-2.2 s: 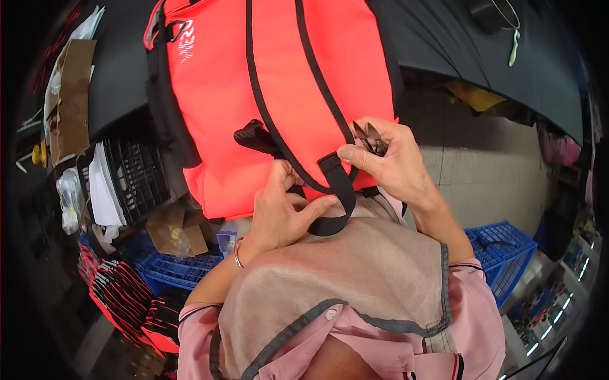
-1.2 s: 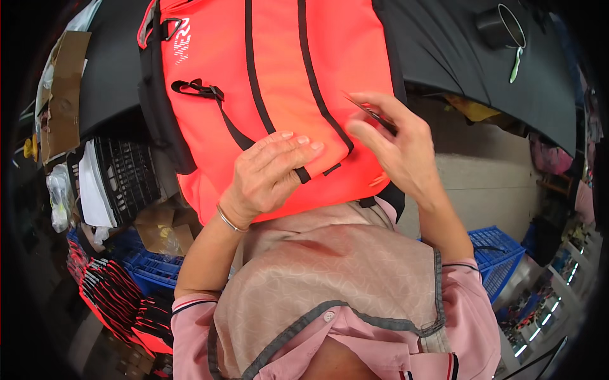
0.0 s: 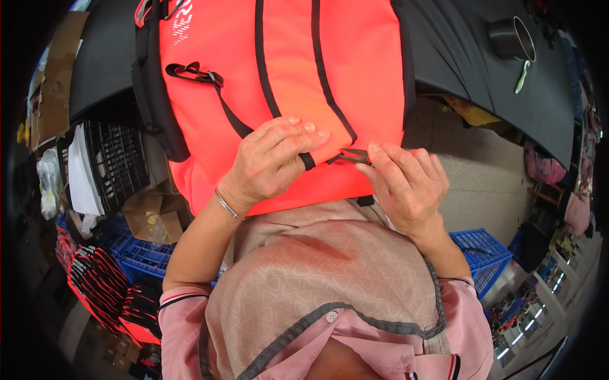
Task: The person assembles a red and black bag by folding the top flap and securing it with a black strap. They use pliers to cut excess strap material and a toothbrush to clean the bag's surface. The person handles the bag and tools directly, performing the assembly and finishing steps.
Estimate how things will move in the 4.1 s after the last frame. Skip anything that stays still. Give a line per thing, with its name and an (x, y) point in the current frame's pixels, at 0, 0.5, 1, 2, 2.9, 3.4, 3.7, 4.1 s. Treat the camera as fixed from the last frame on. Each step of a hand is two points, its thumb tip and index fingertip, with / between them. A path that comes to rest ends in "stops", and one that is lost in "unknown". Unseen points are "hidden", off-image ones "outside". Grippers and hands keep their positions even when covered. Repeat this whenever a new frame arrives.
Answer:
red and black backpack: (278, 71) (277, 71) (276, 66) (278, 67) (292, 59) (285, 62) stops
thread snips with orange cord: (364, 157) (360, 156) (376, 145) (377, 145) (404, 113) (382, 111) (385, 111) (418, 97)
left hand: (299, 152)/(311, 142) (302, 148)/(310, 143) (319, 154)/(320, 147) (325, 158)/(334, 138) (344, 130)/(346, 114) (340, 135)/(346, 116) (343, 136)/(346, 118) (341, 119)/(345, 112)
right hand: (363, 165)/(376, 147) (361, 164)/(371, 145) (364, 155)/(372, 140) (366, 153)/(379, 135) (389, 118)/(393, 113) (377, 118)/(391, 108) (377, 117)/(389, 112) (390, 102)/(390, 98)

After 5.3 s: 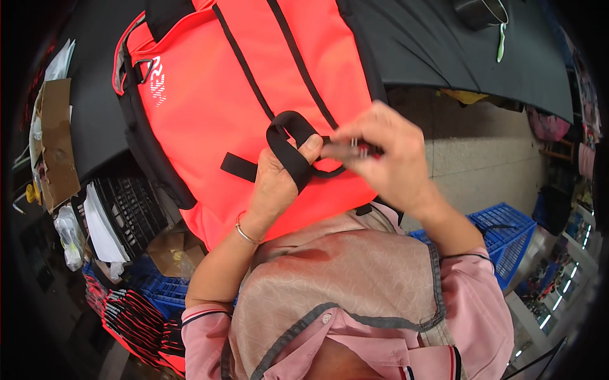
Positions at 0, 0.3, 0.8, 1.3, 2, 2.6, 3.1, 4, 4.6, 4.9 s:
red and black backpack: (257, 106) (261, 106) (261, 108) (269, 108) (268, 112) (240, 91) (245, 98) (241, 83) stops
thread snips with orange cord: (354, 150) (348, 186) (404, 185) (348, 176) (441, 150) (408, 157) (322, 87) outside (228, 66) (233, 63)
left hand: (318, 138)/(318, 161) (329, 144)/(327, 171) (330, 136)/(329, 162) (337, 140)/(322, 171) (345, 196)/(350, 179) (253, 128)/(257, 109) (288, 116)/(278, 109) outside/(156, 8) (177, 1)/(170, 12) (183, 39)/(141, 11)
right hand: (333, 146)/(336, 130) (350, 166)/(356, 158) (365, 176)/(373, 176) (351, 164)/(358, 157) (406, 143)/(403, 130) (386, 160)/(392, 151) (300, 96)/(302, 83) outside (231, 52)/(220, 49) (237, 53)/(216, 46)

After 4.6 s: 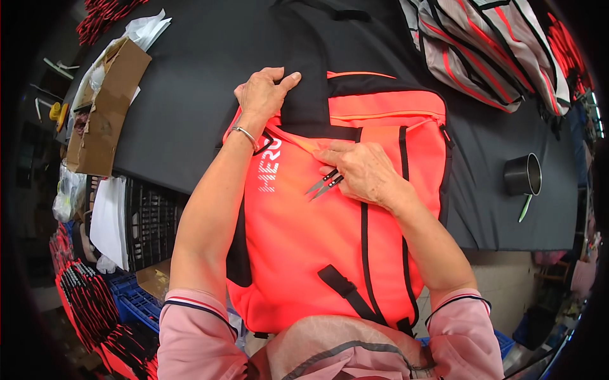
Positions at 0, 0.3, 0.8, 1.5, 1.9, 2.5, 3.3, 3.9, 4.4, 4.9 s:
red and black backpack: (333, 204) (335, 205) (334, 206) (345, 243) (403, 251) (390, 232) (382, 221) (340, 249) (344, 246) (346, 248)
thread snips with orange cord: (327, 181) (333, 182) (322, 43) (394, 183) (498, 222) (456, 262) (442, 260) (425, 276) (412, 309) (469, 270)
left hand: (300, 77)/(283, 78) (290, 121)/(264, 63) (286, 140)/(253, 77) outside (439, 250)/(448, 222) (408, 250)/(417, 240) (402, 257)/(411, 250) (310, 306)/(319, 293) (347, 301)/(341, 292) (351, 303)/(352, 289)
right hand: (334, 170)/(326, 161) (339, 173)/(324, 156) (311, 62)/(322, 76) (379, 159)/(389, 133) (479, 209)/(474, 214) (453, 262)/(454, 248) (439, 262)/(440, 260) (406, 279)/(404, 271) (409, 312)/(415, 302) (458, 279)/(449, 278)

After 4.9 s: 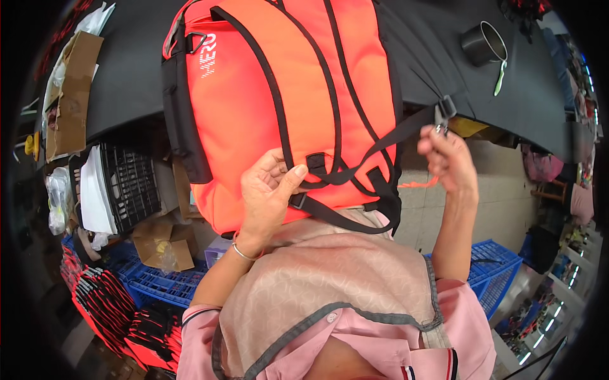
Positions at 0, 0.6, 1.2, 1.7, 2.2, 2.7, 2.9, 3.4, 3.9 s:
red and black backpack: (285, 109) (279, 107) (284, 106) (289, 108) (278, 104) (271, 100) (270, 99) (269, 104) (274, 108)
thread snips with orange cord: (441, 125) (345, 161) (436, 176) (438, 178) (306, 164) (354, 137) (346, 142) (326, 144) (374, 77)
left hand: (303, 166)/(303, 153) (301, 166)/(303, 153) (306, 162)/(301, 146) (299, 163)/(297, 148) (303, 162)/(296, 145) (297, 155)/(301, 143) (297, 155)/(301, 145) (301, 163)/(304, 147) (311, 166)/(313, 147)
right hand: (430, 135)/(420, 140) (342, 160)/(344, 154) (442, 185)/(422, 184) (408, 183)/(409, 164) (320, 165)/(318, 155) (355, 150)/(360, 124) (351, 153)/(350, 130) (342, 150)/(336, 138) (342, 122)/(346, 84)

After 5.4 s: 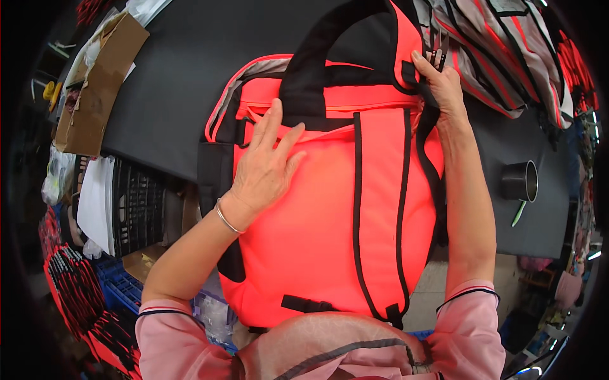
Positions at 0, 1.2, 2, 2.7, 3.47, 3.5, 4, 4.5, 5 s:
red and black backpack: (324, 195) (321, 199) (326, 180) (309, 174) (308, 171) (310, 172) (317, 173) (317, 172) (319, 168)
thread snips with orange cord: (437, 57) hidden (474, 152) stops
green and white toothbrush: (519, 213) (519, 213) (519, 213) (551, 179) (553, 203) (553, 206) (531, 213) (535, 219) (534, 226)
left hand: (303, 153)/(302, 123) (234, 198)/(205, 166) (206, 155)/(204, 130) (204, 141)/(202, 118) (205, 138)/(205, 120) (205, 138)/(205, 121) (210, 139)/(213, 125) (212, 135)/(216, 121) (216, 135)/(222, 120)
right hand: (415, 52)/(419, 64) (365, 214)/(381, 177) (488, 175)/(500, 164) (535, 195)/(548, 200) (544, 219)/(549, 213) (546, 226)/(551, 218) (544, 225)/(543, 221) (541, 238)/(539, 235) (534, 248)/(534, 249)

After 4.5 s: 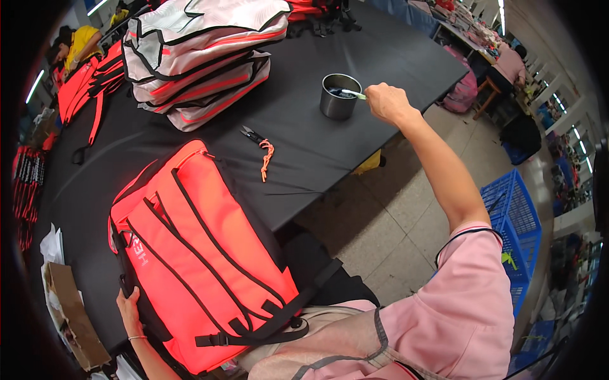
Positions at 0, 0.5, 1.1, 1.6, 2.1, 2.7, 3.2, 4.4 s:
red and black backpack: (202, 256) (199, 253) (166, 266) (171, 276) (170, 276) (170, 280) (167, 284) (172, 279)
green and white toothbrush: (356, 94) (359, 98) (198, 134) (182, 195) (212, 221) (209, 222) (189, 226) (166, 225)
left hand: (134, 289)/(132, 281) (136, 287)/(134, 278) (148, 213)/(134, 185) (196, 265)/(190, 244) (196, 263)/(190, 243) (195, 263)/(189, 245) (197, 265)/(191, 251) (168, 258)/(159, 244)
right hand: (372, 94)/(372, 95) (376, 108)/(380, 107) (202, 155)/(209, 143) (208, 210)/(191, 189) (240, 216)/(216, 212) (235, 210)/(215, 210) (213, 218)/(190, 219) (194, 220)/(171, 219)

